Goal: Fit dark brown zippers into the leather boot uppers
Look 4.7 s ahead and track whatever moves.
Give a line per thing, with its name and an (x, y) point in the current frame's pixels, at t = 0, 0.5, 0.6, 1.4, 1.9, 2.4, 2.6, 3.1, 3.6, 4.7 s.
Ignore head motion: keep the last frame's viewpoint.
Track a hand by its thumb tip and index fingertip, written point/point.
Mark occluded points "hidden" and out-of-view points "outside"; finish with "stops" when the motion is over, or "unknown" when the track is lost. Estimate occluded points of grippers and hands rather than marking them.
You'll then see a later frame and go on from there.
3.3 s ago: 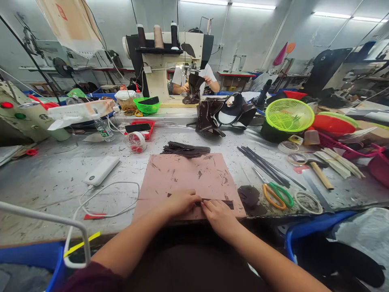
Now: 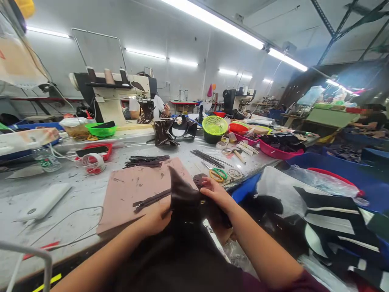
dark brown zipper: (155, 198) (155, 198) (155, 198) (155, 198) (155, 198) (183, 211) (183, 212) (184, 212) (183, 211) (180, 214)
dark brown leather boot upper: (187, 207) (188, 238) (183, 240) (159, 245) (161, 217) (161, 217) (161, 218) (162, 218) (161, 217) (169, 213)
left hand: (172, 213)/(182, 211) (164, 236)/(176, 230) (158, 244)/(171, 236) (155, 234)/(161, 235) (135, 224)/(143, 220) (135, 223)/(142, 219) (139, 221)/(144, 219) (142, 221)/(145, 220) (138, 223)/(143, 220) (160, 232)/(156, 214)
right hand: (201, 189)/(198, 179) (198, 211)/(194, 216) (190, 218)/(188, 225) (156, 241)/(158, 234) (149, 207)/(155, 210) (154, 213)/(159, 213) (153, 213)/(159, 213) (155, 211)/(160, 212) (154, 208)/(160, 209) (163, 200)/(168, 202)

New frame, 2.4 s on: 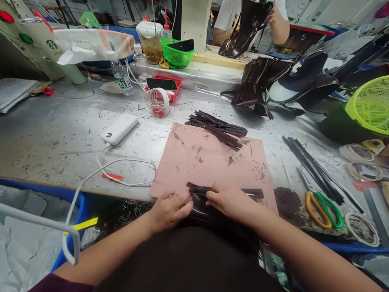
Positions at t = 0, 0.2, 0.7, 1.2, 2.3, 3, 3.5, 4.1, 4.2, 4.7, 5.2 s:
dark brown zipper: (225, 191) (225, 193) (226, 193) (225, 192) (221, 192) (218, 193) (217, 193) (211, 192) (212, 192) (207, 189) (200, 179)
dark brown leather boot upper: (216, 217) (216, 218) (217, 218) (215, 217) (226, 217) (234, 214) (236, 211) (238, 217) (241, 218) (240, 220) (230, 212)
left hand: (187, 208)/(193, 204) (190, 206)/(195, 205) (193, 207)/(196, 206) (188, 206)/(193, 203) (209, 233)/(208, 203) (218, 236)/(221, 204) (223, 234)/(223, 205) (235, 239)/(240, 204) (239, 242)/(240, 205) (251, 242)/(242, 204) (241, 194)/(247, 193)
right hand: (207, 202)/(210, 201) (206, 200)/(210, 200) (208, 198)/(211, 200) (208, 194)/(213, 197) (222, 191)/(227, 197) (241, 193)/(242, 186) (241, 192)/(245, 193) (246, 194)/(247, 195) (249, 194)/(251, 196) (250, 194)/(257, 201) (288, 202)/(273, 194)

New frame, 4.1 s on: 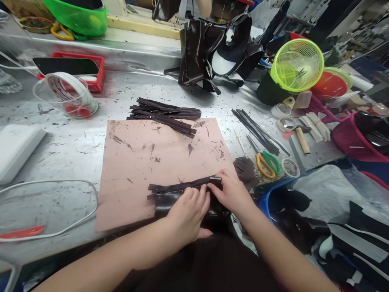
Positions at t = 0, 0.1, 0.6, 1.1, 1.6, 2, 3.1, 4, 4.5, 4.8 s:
dark brown zipper: (185, 186) (186, 186) (184, 186) (181, 183) (180, 183) (178, 182) (173, 185) (169, 184) (153, 186) (154, 195)
dark brown leather boot upper: (210, 209) (212, 209) (212, 211) (201, 209) (198, 211) (201, 210) (202, 204) (201, 199) (197, 202) (200, 210)
scissors with orange and green handles: (264, 160) (264, 160) (264, 160) (264, 160) (259, 194) (236, 218) (258, 207) (262, 199) (262, 201) (261, 158)
left hand: (211, 234)/(209, 195) (215, 235)/(209, 195) (225, 230)/(211, 194) (207, 186)/(212, 182) (200, 190)/(210, 183) (200, 190)/(210, 182) (197, 189)/(209, 181) (199, 185)/(204, 172) (201, 187)/(203, 176) (210, 188)/(209, 187)
right hand: (212, 183)/(213, 184) (214, 183)/(216, 184) (215, 181)/(222, 186) (245, 175)/(234, 172) (254, 193)/(250, 175) (226, 213)/(222, 208) (254, 199)/(236, 196) (266, 186)/(246, 187) (263, 196)/(264, 187) (265, 162)/(263, 158)

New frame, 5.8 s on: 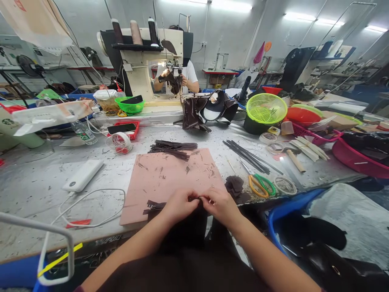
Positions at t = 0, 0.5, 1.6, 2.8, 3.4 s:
dark brown zipper: (159, 207) (154, 210) (137, 228) (181, 194) (167, 199)
dark brown leather boot upper: (190, 223) (187, 226) (189, 233) (181, 175) (178, 174)
left hand: (196, 201)/(199, 205) (194, 203)/(198, 206) (190, 213)/(193, 213) (164, 206)/(165, 207) (166, 205)/(166, 206)
right hand: (203, 197)/(200, 200) (199, 199)/(197, 203) (203, 239)/(198, 237) (197, 195)/(198, 199) (170, 198)/(170, 200)

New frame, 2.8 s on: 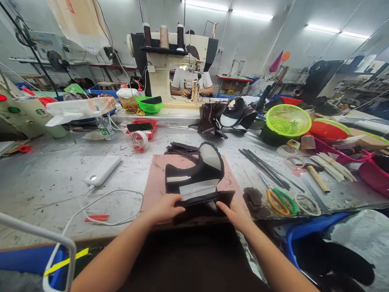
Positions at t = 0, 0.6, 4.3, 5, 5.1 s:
dark brown zipper: (199, 199) (186, 202) (198, 204) (203, 201) (204, 201)
dark brown leather boot upper: (201, 178) (198, 178) (202, 194) stops
left hand: (183, 209)/(183, 210) (183, 208)/(182, 208) (196, 237)/(194, 213) (203, 233)/(203, 204) (204, 233)/(203, 204)
right hand: (217, 201)/(216, 206) (191, 202)/(190, 203) unknown

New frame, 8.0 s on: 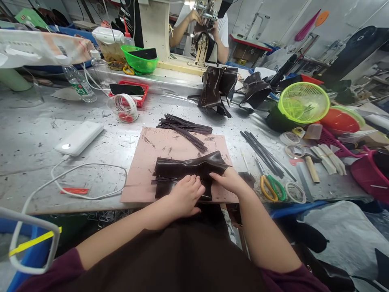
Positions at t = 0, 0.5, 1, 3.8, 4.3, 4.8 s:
dark brown zipper: (173, 179) (176, 178) (178, 178) hidden hidden (169, 203)
dark brown leather boot upper: (191, 171) (191, 170) (192, 170) (206, 188) (194, 191) (183, 194)
thin white marking pen: (245, 161) (245, 161) (245, 161) hidden (244, 152) (201, 184)
right hand: (210, 174)/(207, 166) (211, 170)/(209, 165) (211, 171)/(210, 162) (240, 153)/(242, 141) (243, 156)/(244, 152) (187, 184)/(183, 191)

